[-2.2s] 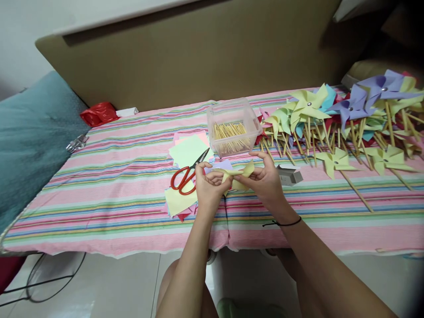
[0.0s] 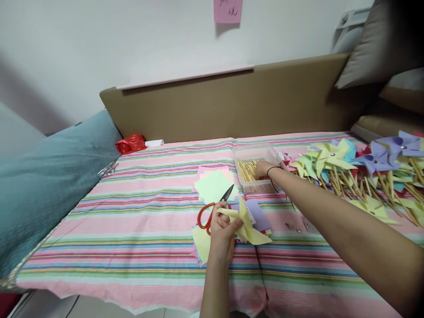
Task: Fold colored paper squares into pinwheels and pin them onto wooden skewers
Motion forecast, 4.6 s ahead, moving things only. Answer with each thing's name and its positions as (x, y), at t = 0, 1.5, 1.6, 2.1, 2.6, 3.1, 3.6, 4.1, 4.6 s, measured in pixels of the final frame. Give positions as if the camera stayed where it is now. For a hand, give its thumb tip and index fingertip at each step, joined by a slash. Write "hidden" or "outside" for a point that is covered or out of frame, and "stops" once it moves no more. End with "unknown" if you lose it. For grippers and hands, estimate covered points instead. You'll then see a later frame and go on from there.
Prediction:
yellow paper pinwheel: (244, 223) (265, 230) (267, 231) (268, 233) (269, 241) (270, 236) stops
wooden skewer: hidden (273, 217) (273, 218) (270, 225) (274, 231) stops
left hand: (243, 218)/(225, 204) (269, 226)/(245, 202) (270, 226)/(245, 202) (264, 226)/(242, 207) (264, 224)/(244, 207) (269, 225)/(246, 206) (270, 226)/(247, 208) (269, 226)/(246, 209) (272, 228)/(246, 211)
right hand: (252, 176)/(254, 174) (283, 224)/(279, 227) (282, 224)/(280, 230) (275, 230)/(271, 231) (283, 235)/(278, 234) (285, 234)/(282, 233) (285, 234)/(281, 233) (285, 232)/(280, 233) (282, 234)/(276, 235)

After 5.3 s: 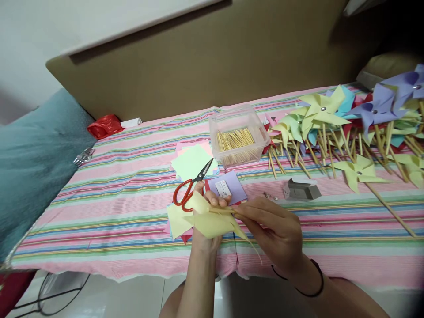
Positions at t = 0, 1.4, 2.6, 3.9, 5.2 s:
yellow paper pinwheel: (215, 220) (224, 188) (220, 189) (219, 190) (214, 190)
wooden skewer: (229, 212) (245, 195) (243, 198) (243, 200) (239, 198)
left hand: (204, 195)/(204, 184) (224, 193)/(206, 180) (217, 190)/(197, 185) (214, 191)/(197, 188) (209, 190)/(192, 189)
right hand: (242, 214)/(230, 212) (247, 195)/(254, 204) (240, 198)/(256, 205) (239, 199)/(256, 203) (235, 202)/(245, 200)

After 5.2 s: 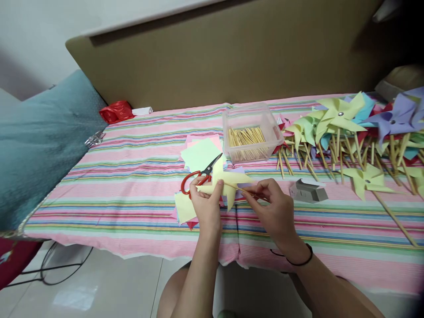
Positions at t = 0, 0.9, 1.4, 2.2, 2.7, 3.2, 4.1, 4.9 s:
yellow paper pinwheel: (223, 181) (214, 169) (228, 148) outside outside outside stops
wooden skewer: (248, 191) (237, 185) (245, 175) outside outside outside stops
purple paper square: (238, 178) (238, 178) (238, 178) (238, 178) (238, 178) (238, 178) (233, 182) (263, 165)
small white adhesive dot sheet: hidden (228, 184) (228, 184) (236, 179) (233, 176) (232, 178) (215, 177) (229, 185)
left hand: (220, 180)/(203, 177) (180, 178)/(184, 179) (216, 176)/(219, 178) (241, 180)/(237, 175) (236, 178)/(231, 175) (229, 182)/(225, 176) (220, 177)/(209, 174) (234, 193)/(225, 175)
right hand: (245, 193)/(255, 193) (245, 191)/(243, 193) (256, 184)/(252, 190) outside outside outside (244, 184)/(245, 180) (270, 173)/(273, 167)

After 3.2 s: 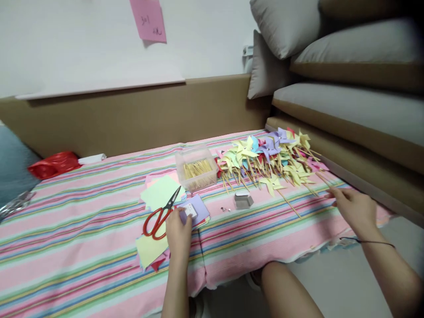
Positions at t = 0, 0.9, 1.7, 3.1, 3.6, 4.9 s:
purple paper square: (197, 209) (194, 213) (207, 195) (199, 216) stops
small white adhesive dot sheet: (190, 210) (176, 214) (191, 216) hidden hidden hidden
left hand: (188, 214)/(185, 209) (180, 212)/(171, 211) (196, 223)/(186, 209) (199, 217)/(198, 212) (197, 213)/(197, 209) (202, 216)/(198, 213)
right hand: (330, 187)/(327, 196) (202, 213)/(203, 209) (212, 200)/(215, 194) (209, 204)/(212, 207) (210, 205)/(210, 204) (202, 213)/(210, 197)

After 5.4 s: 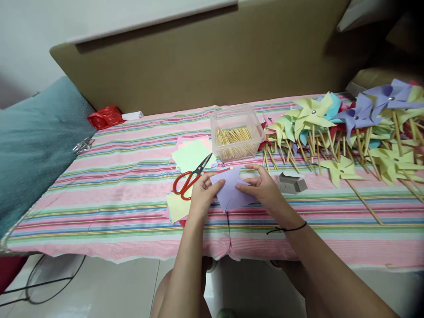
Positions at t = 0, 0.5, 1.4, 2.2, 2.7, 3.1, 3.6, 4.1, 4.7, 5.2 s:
purple paper square: (233, 188) (233, 190) (236, 193) (234, 195) (235, 190) (234, 188) (235, 190) (231, 180) (236, 182) (233, 186)
left hand: (226, 179)/(221, 176) (221, 184)/(218, 175) (238, 190)/(229, 182) (237, 191)/(226, 182) (233, 181)/(224, 177) (234, 183)/(220, 176) (236, 188)/(218, 176) (228, 177)/(209, 179) (233, 181)/(217, 179) (234, 184)/(213, 177)

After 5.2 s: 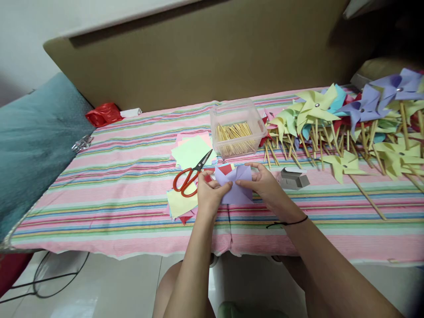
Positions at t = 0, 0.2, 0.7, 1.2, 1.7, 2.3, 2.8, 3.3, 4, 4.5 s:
purple paper square: (234, 183) (231, 181) (228, 181) (228, 181) (230, 181) (231, 181) (232, 183) (233, 181) (233, 181) (240, 195)
left hand: (235, 180)/(213, 174) (229, 178)/(207, 176) (226, 176)/(206, 178) (226, 177)/(206, 177) (228, 177)/(207, 176) (230, 179)/(209, 177) (232, 180)/(210, 176) (234, 180)/(214, 172) (234, 181)/(212, 176) (236, 194)/(222, 179)
right hand: (237, 180)/(246, 166) (241, 172)/(247, 164) (238, 177)/(229, 178) (236, 179)/(230, 179) (234, 178)/(247, 168) (233, 179)/(245, 166) (233, 179)/(247, 165) (234, 179)/(250, 165) (234, 179)/(249, 166) (238, 194)/(242, 172)

